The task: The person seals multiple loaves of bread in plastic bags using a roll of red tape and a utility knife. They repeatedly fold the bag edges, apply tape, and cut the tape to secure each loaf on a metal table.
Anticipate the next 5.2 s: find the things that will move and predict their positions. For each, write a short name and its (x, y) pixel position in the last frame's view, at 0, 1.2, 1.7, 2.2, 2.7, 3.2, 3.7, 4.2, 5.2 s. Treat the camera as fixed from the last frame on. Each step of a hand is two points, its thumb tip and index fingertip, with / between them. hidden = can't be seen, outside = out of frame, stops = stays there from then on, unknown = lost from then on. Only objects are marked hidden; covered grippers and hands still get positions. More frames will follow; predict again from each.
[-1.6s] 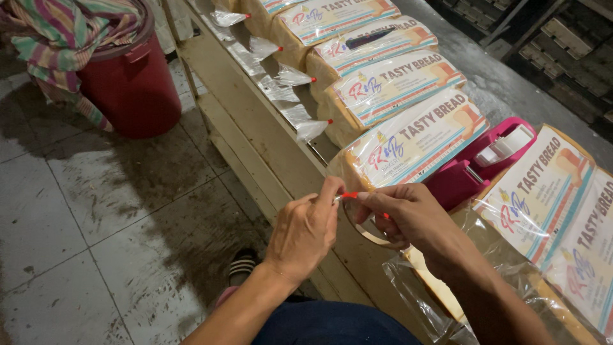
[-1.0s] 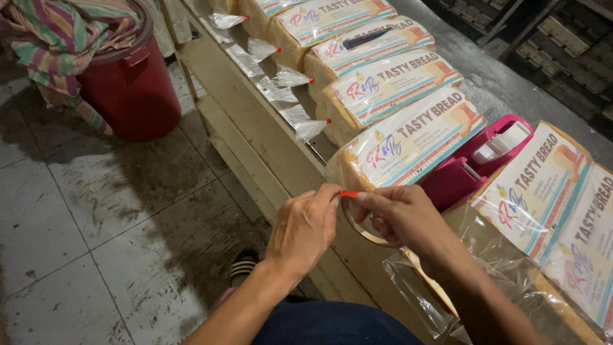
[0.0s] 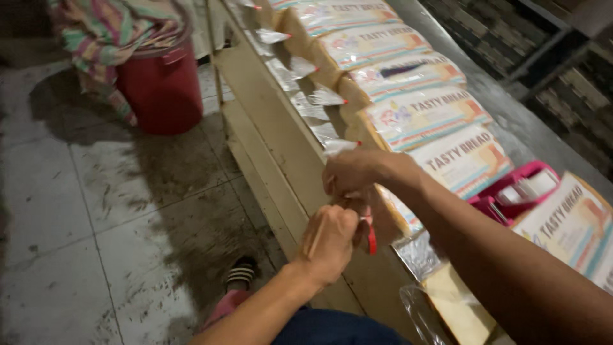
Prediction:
red tape roll: (367, 230) (390, 229) (362, 225) (355, 176) (383, 233) (362, 251) (370, 252) (381, 260) (385, 260)
iridescent knife: (402, 68) (402, 68) (402, 68) (402, 68) (402, 68) (402, 68) (402, 68) (417, 84) (388, 222)
left hand: (358, 225)/(361, 219) (358, 213)/(360, 202) (356, 214)/(356, 210) (355, 214)/(367, 211) (350, 207)/(350, 197) (371, 215)/(364, 214) (373, 229)/(367, 226) (325, 246)/(322, 239) (380, 234)/(392, 241)
right hand: (342, 197)/(332, 193) (402, 263)/(415, 257) (376, 259)/(382, 251) (375, 191)/(388, 183) (394, 276)/(393, 250) (352, 279)/(357, 259) (465, 89)/(455, 92) (421, 68)/(424, 79) (407, 228)/(398, 223)

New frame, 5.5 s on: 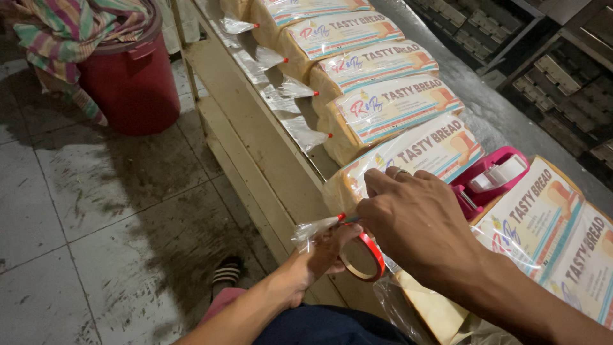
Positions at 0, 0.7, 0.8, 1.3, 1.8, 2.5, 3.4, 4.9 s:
red tape roll: (361, 255) (385, 278) (399, 267) (344, 130) (360, 98) (375, 94) (353, 70) (353, 70)
iridescent knife: (352, 218) (391, 183) (446, 161) (457, 136) (411, 77) stops
bagged bread loaf: (410, 161) (410, 161) (410, 161) (410, 161) (410, 161) (450, 185) (468, 145) (468, 145)
left hand: (354, 228)/(362, 231) (388, 245)/(386, 244) (404, 233)/(401, 228) (387, 116)/(359, 87) (379, 84)/(386, 60) (385, 88)/(403, 59) (449, 291)/(502, 277) (428, 113)/(454, 105)
right hand: (369, 226)/(373, 224) (411, 192)/(399, 188) (441, 160)/(429, 154) (440, 151)/(438, 151) (426, 94)/(440, 82) (382, 275)/(385, 284) outside outside

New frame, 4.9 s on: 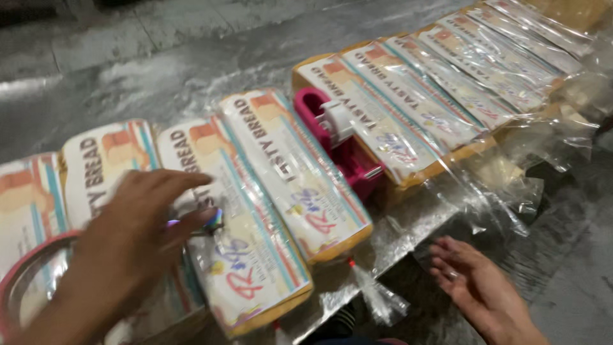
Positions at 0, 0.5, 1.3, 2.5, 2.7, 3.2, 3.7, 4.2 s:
red tape roll: (43, 278) (119, 259) (327, 121) (373, 160) stops
iridescent knife: (196, 220) (196, 220) (443, 108) hidden hidden hidden hidden hidden
bagged bread loaf: (295, 174) (295, 174) (295, 174) (295, 174) (295, 174) (306, 195) (286, 277) (289, 257)
bagged bread loaf: (238, 225) (238, 225) (238, 225) (238, 225) (238, 225) (254, 224) (205, 334) (218, 320)
bagged bread loaf: (120, 192) (120, 192) (120, 192) (120, 192) (120, 192) (124, 279) outside outside
bagged bread loaf: (29, 220) (29, 220) (29, 220) (29, 220) (29, 220) (54, 300) outside outside
left hand: (206, 221)/(201, 182) (141, 294)/(119, 276) (319, 161)/(316, 151) outside outside outside outside outside
right hand: (453, 240)/(442, 241) (263, 206)/(261, 184) (467, 114)/(465, 120) (341, 271)/(323, 304) (363, 253)/(342, 284) (325, 291)/(297, 310) outside outside

